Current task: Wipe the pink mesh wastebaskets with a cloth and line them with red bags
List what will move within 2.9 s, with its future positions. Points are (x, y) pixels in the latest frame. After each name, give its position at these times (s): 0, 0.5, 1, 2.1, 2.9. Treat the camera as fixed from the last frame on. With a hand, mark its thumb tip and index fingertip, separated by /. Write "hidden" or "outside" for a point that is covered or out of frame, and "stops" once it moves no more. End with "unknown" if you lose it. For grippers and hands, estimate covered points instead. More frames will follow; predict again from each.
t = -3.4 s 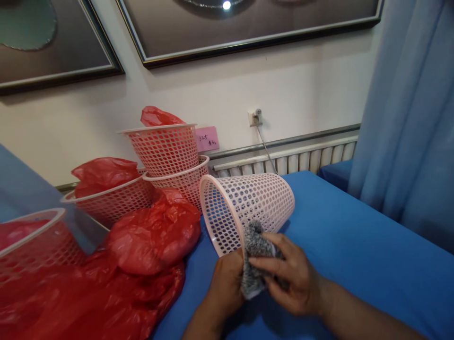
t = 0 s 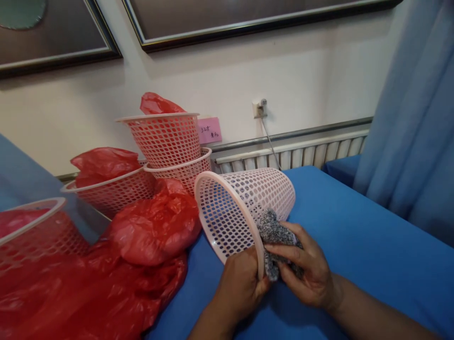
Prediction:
pink mesh wastebasket: (245, 208) (248, 211) (248, 211) (237, 205) (254, 201)
gray speckled cloth: (275, 240) (293, 214) (302, 217) (264, 237) (264, 244)
left hand: (275, 269)/(274, 266) (273, 265)/(270, 269) (274, 273)/(271, 270) (261, 258)/(259, 236) (255, 265)/(270, 251)
right hand: (283, 258)/(266, 246) (295, 216)/(288, 203) (302, 204)/(298, 194) (279, 255)/(263, 241) (278, 256)/(275, 225)

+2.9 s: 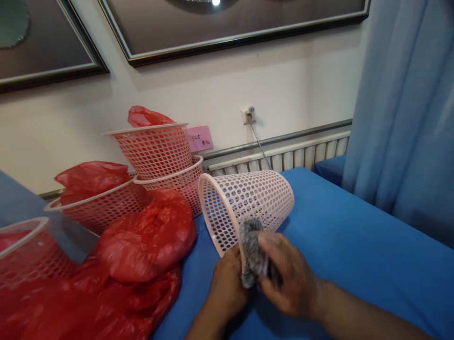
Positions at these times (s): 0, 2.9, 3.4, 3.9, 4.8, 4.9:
pink mesh wastebasket: (245, 208) (249, 213) (258, 208) (257, 210) (255, 212) (243, 212)
gray speckled cloth: (253, 251) (300, 208) (259, 251) (263, 229) (270, 217) (294, 213)
left hand: (249, 273)/(263, 257) (256, 269)/(257, 278) (252, 276)/(261, 279) unknown
right hand: (268, 262)/(262, 232) (303, 201)/(299, 188) (277, 259)/(259, 243) (277, 239)/(262, 222) (283, 230)/(273, 211) (294, 205)/(289, 191)

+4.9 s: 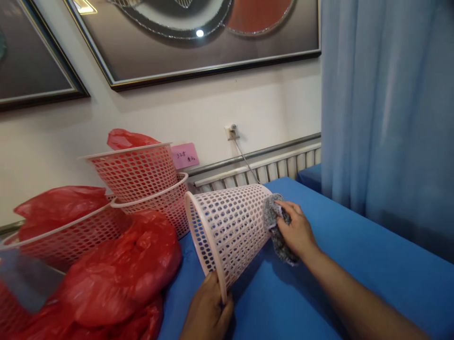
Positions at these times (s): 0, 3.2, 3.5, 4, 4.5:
pink mesh wastebasket: (230, 230) (239, 231) (234, 236) (231, 232) (232, 236)
gray speckled cloth: (278, 226) (233, 281) (287, 219) (244, 274) (288, 235)
left hand: (229, 292)/(241, 273) (221, 294)/(237, 270) (234, 299)/(241, 269) (250, 306)/(254, 286) (247, 299)/(252, 288)
right hand: (278, 217)/(272, 204) (255, 297)/(233, 275) (288, 207)/(295, 191) (261, 293)/(241, 277) (289, 208)/(278, 206)

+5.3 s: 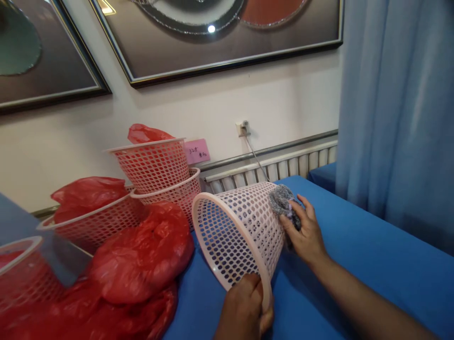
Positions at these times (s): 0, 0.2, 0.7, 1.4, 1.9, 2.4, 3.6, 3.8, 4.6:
pink mesh wastebasket: (241, 232) (240, 233) (249, 224) (251, 216) (246, 227) (241, 223) (246, 221) (254, 218) hidden
gray speckled cloth: (283, 206) (282, 208) (300, 213) (251, 255) (291, 211) (260, 240) (269, 228) (262, 244) (261, 251)
left hand: (262, 299)/(272, 288) (260, 301)/(272, 289) (253, 294)/(265, 281) (247, 282)/(242, 253) (249, 287)/(257, 276) (254, 286)/(262, 279) (249, 293)/(262, 280) (249, 291)/(263, 278) unknown
right hand: (282, 217)/(284, 202) (289, 220)/(283, 205) (299, 204)/(297, 196) (269, 279)/(250, 266) (294, 214)/(290, 202) (276, 260)/(261, 245) (281, 242)/(272, 227) (275, 263)/(261, 249) (273, 276)/(258, 260)

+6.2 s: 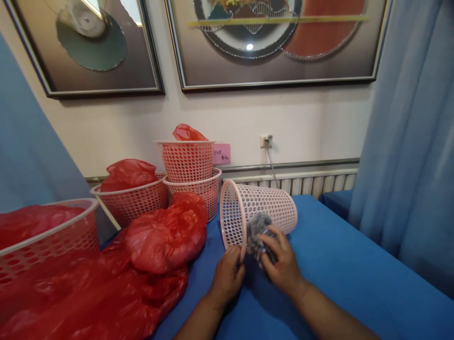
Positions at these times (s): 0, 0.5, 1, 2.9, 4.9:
gray speckled cloth: (260, 236) (293, 228) (259, 239) (265, 238) (265, 243)
left hand: (241, 265)/(246, 263) (240, 273)/(247, 269) (238, 275)/(248, 262) (245, 270)/(254, 262) unknown
right hand: (268, 248)/(261, 235) (296, 219)/(296, 213) (268, 255)/(258, 241) (270, 256)/(262, 241) (270, 257)/(262, 245)

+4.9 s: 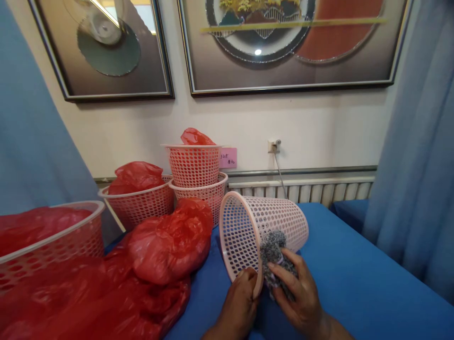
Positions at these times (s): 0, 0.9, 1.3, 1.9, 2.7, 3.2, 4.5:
gray speckled cloth: (275, 259) (276, 260) (311, 240) (295, 239) (315, 239) (290, 239) (274, 260)
right hand: (280, 276)/(271, 262) (283, 278)/(273, 264) (310, 234)/(312, 227) (299, 248)/(296, 237) (314, 232)/(316, 225) (297, 256)/(292, 243) (285, 278)/(274, 266)

